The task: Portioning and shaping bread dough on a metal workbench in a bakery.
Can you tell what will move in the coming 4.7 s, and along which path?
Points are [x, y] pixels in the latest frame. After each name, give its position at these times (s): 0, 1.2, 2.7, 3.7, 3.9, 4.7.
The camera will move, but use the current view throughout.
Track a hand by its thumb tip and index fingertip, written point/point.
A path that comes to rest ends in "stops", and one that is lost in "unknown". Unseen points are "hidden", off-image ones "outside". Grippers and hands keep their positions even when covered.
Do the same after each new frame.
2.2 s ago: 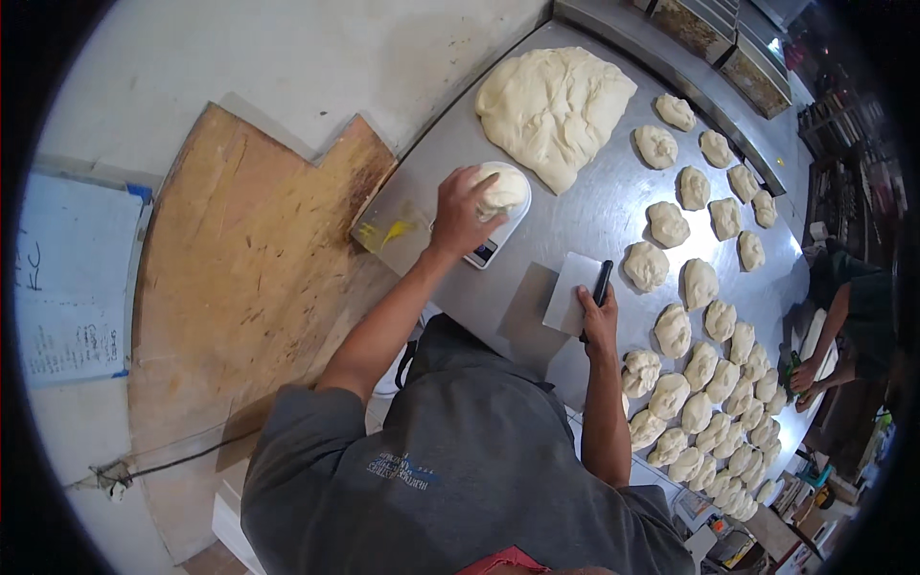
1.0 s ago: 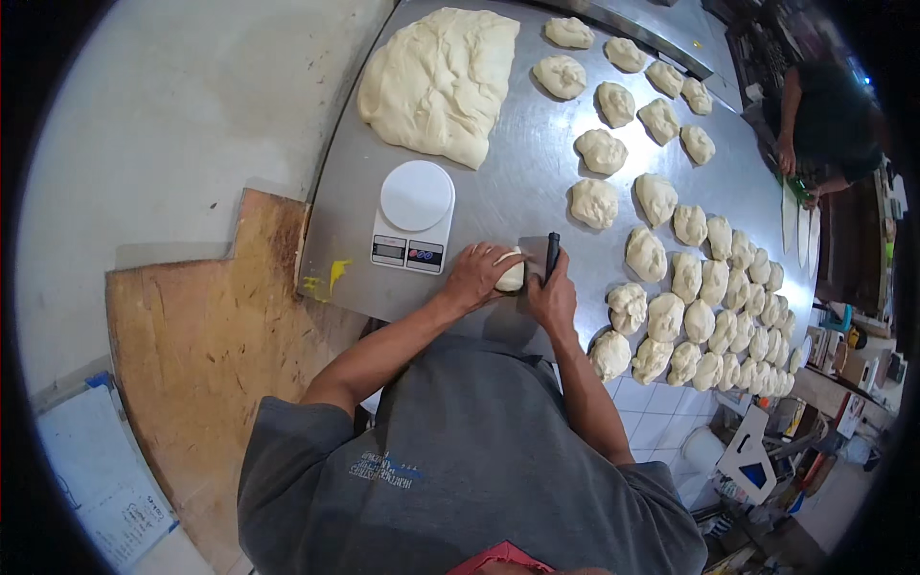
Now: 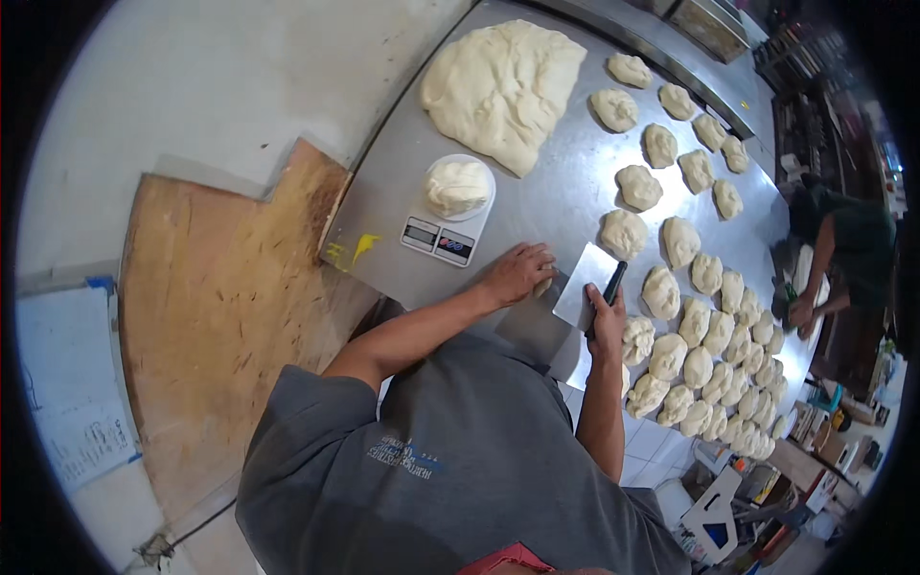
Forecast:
metal dough scraper with black handle: [591, 286] [547, 278] [534, 270] [543, 294] [546, 296] [553, 296]
round dough portion: [457, 188] [457, 188] [457, 188] [457, 188] [457, 188] [441, 160]
small dough scrap: [542, 283] hidden hidden [515, 289] [517, 290] [524, 289]
left hand: [542, 279]/[555, 268] [479, 201]/[482, 174] [469, 191]/[470, 170] [517, 292]/[518, 283] [515, 295]/[518, 283] [443, 144]/[438, 141]
right hand: [589, 289]/[596, 279] [548, 276]/[565, 256] [530, 280]/[548, 258] [540, 299]/[558, 278] [543, 300]/[559, 280] [554, 298]/[572, 280]

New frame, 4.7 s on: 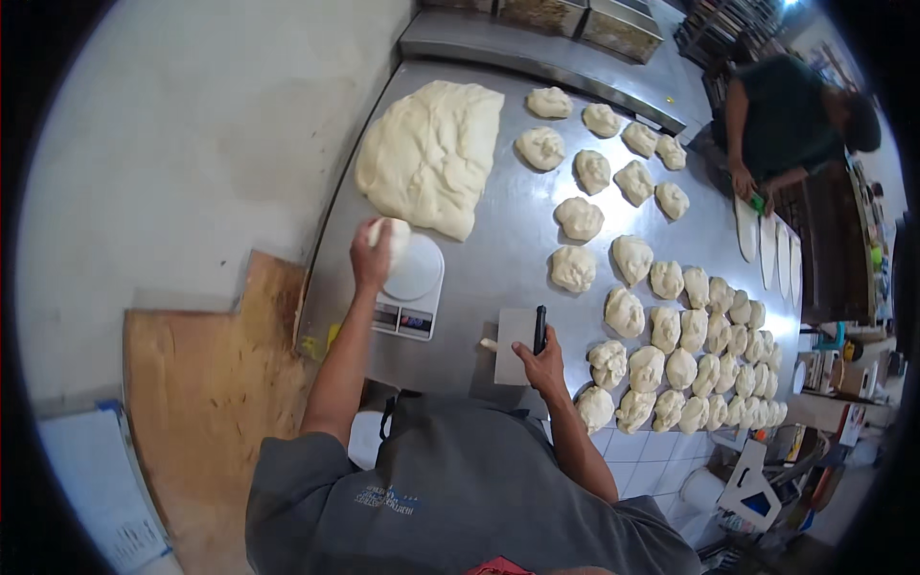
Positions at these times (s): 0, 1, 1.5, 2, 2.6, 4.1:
metal dough scraper with black handle: [519, 345] [534, 252] [494, 91] [483, 92] [480, 110] [495, 129]
round dough portion: [388, 240] [517, 204] stops
left hand: [387, 225]/[383, 222] [491, 153]/[482, 125] [477, 107]/[478, 94] [455, 113]/[455, 106] [459, 127]/[460, 112] [411, 159]/[414, 141]
right hand: [519, 347]/[534, 326] [533, 255]/[550, 239] [490, 87]/[509, 82] [478, 99]/[492, 91] [477, 111]/[497, 102] [495, 134]/[512, 121]

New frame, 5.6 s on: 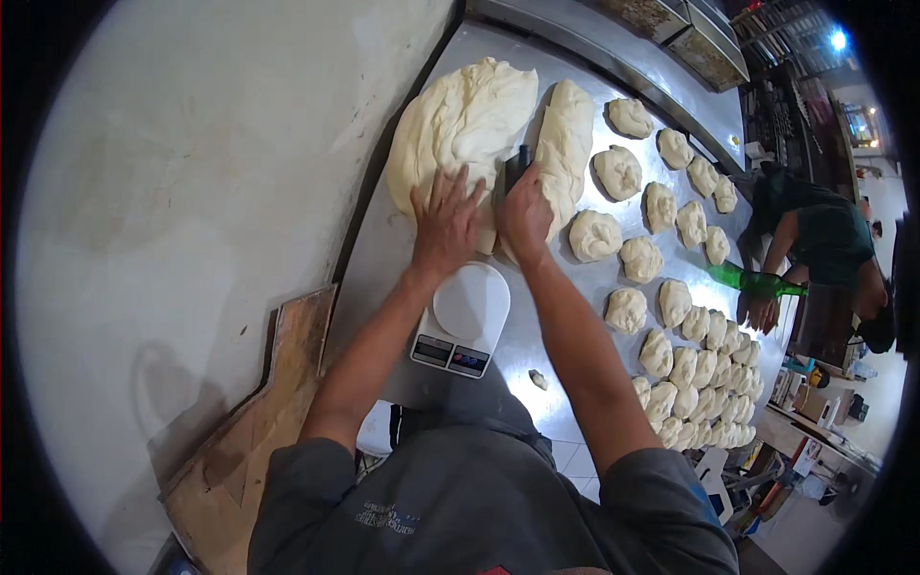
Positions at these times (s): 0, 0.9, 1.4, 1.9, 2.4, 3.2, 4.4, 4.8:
metal dough scraper with black handle: [515, 175] [586, 66] [537, 119] [669, 221] [612, 356] [638, 405] [535, 359] [513, 334]
long thick strip of dough: [559, 161] [549, 173] [548, 182] [613, 264] [552, 345] [558, 354] [568, 371] [566, 368]
left hand: [481, 217]/[481, 180] [549, 292]/[548, 239] [542, 242]/[531, 197] [553, 337]/[574, 299] [522, 401]/[529, 388] [585, 379]/[597, 355] [499, 375]/[511, 345] [488, 367]/[501, 344]
right hand: [510, 194]/[532, 174] [595, 72]/[591, 49] [554, 152]/[537, 132] [654, 245]/[645, 226] [615, 357]/[619, 341] [641, 409]/[648, 391] [536, 363]/[551, 345] [510, 352]/[524, 342]

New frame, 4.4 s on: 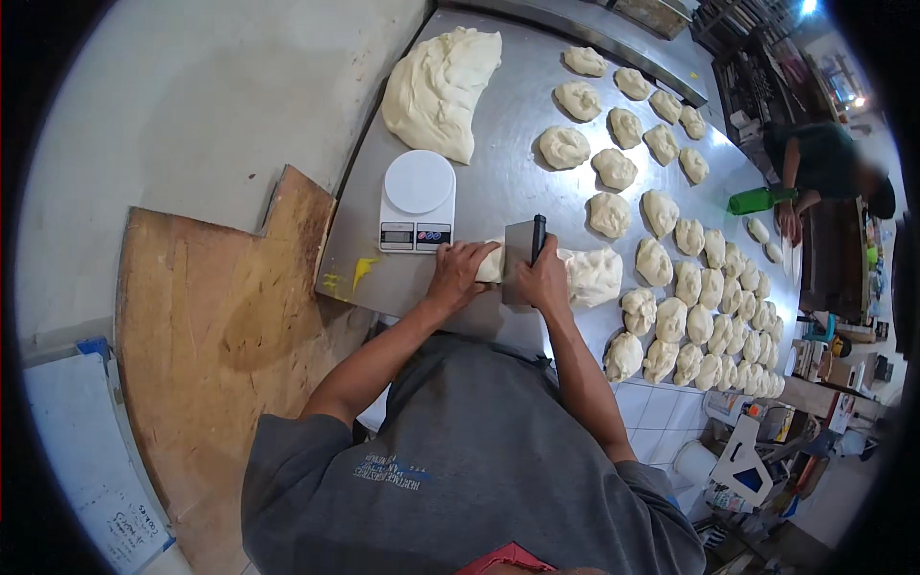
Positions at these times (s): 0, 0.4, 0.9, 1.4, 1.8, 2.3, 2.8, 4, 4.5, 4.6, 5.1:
metal dough scraper with black handle: [523, 259] [500, 239] [500, 256] [534, 272] [507, 266] [495, 255] [503, 258] [507, 267] [493, 248] [491, 251] [530, 263]
round dough portion: hidden [478, 256] [422, 181] stops
left hand: [492, 287]/[498, 249] [480, 282]/[489, 251] [427, 201]/[433, 160] [498, 281]/[490, 270] [488, 286]/[488, 276] [470, 246]/[475, 239] [417, 186]/[425, 165] [483, 277]/[482, 265] [471, 240]/[473, 230] [448, 199]/[451, 186] [495, 259]/[497, 240]
right hand: [524, 261]/[537, 245] [499, 257]/[512, 248] [500, 256]/[512, 243] [535, 271]/[539, 258] [513, 281]/[523, 256] [498, 265]/[511, 248] [502, 252]/[512, 242] [506, 274]/[518, 253] [494, 263]/[506, 248] [495, 262]/[507, 247] [528, 261]/[536, 250]

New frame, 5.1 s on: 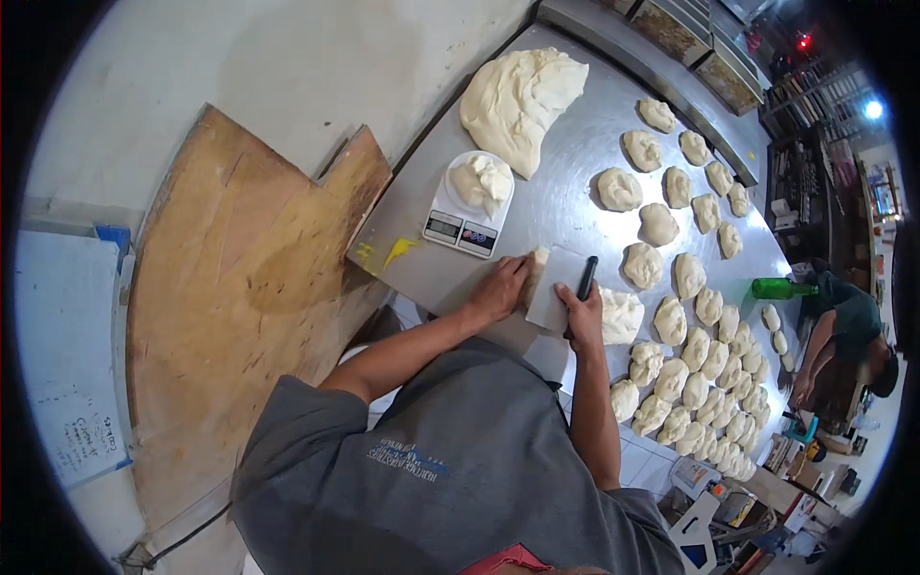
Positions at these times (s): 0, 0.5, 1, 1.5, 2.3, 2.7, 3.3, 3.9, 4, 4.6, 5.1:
metal dough scraper with black handle: [562, 289] [551, 291] [527, 289] [523, 284] [547, 301] [542, 300] [546, 302] [594, 314] [603, 319] [609, 332] [603, 331]
round dough portion: [480, 183] [480, 183] [480, 183] [480, 183] [480, 183] [480, 183] [490, 176] [597, 195] [617, 218] [595, 233] [600, 232]
left hand: [530, 276]/[538, 259] [517, 280]/[523, 268] [504, 282]/[510, 272] [496, 183]/[499, 167] [521, 277]/[523, 270] [513, 277]/[517, 269] [501, 200]/[500, 169] [599, 187]/[603, 161] [625, 230]/[637, 208] [610, 252]/[615, 232] [580, 281]/[587, 242]
right hand: [562, 287]/[571, 279] [548, 294]/[565, 280] [523, 294]/[541, 284] [520, 291]/[537, 279] [546, 301]/[559, 291] [539, 300]/[554, 290] [544, 303]/[559, 292] [591, 312]/[601, 305] [603, 318]/[612, 310] [609, 331]/[618, 327] [602, 330]/[614, 323]

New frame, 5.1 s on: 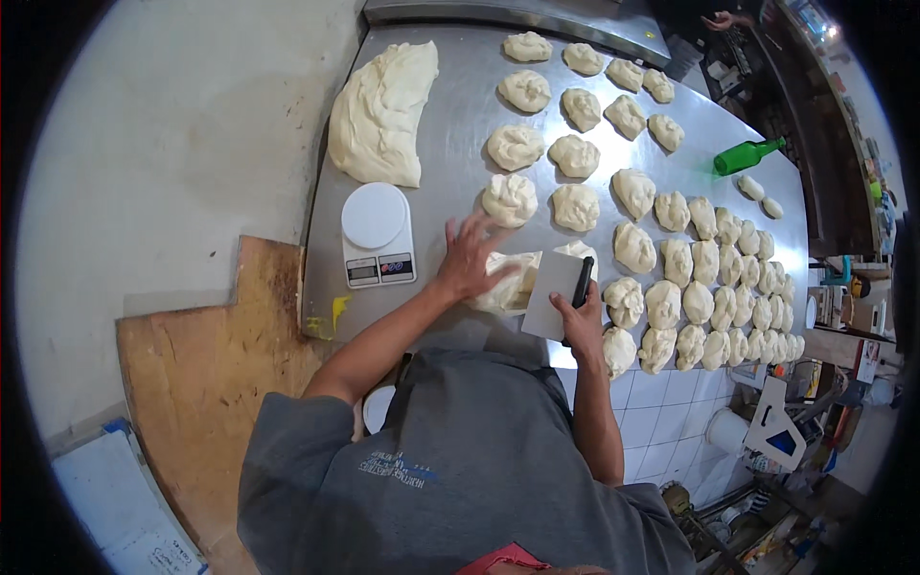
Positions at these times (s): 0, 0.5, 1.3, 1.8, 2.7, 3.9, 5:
metal dough scraper with black handle: [558, 296] [515, 276] [501, 279] [528, 280] [482, 280] [398, 230] [516, 250]
long thick strip of dough: [523, 280] [523, 280] [523, 280] [560, 272] [557, 272] [557, 272] [531, 289]
round dough portion: hidden [482, 286] [376, 214] [372, 214] [372, 214] [367, 212] [366, 217]
left hand: [511, 259]/[501, 218] [487, 307]/[491, 262] [391, 232]/[383, 188] [507, 304]/[497, 288] [393, 244]/[382, 223] [382, 240]/[377, 234] [508, 298]/[509, 288]
right hand: [555, 297]/[569, 282] [514, 289]/[526, 272] [498, 283]/[516, 264] [525, 279]/[528, 268] [483, 287]/[489, 258] [409, 243]/[405, 210] [508, 257]/[518, 230]

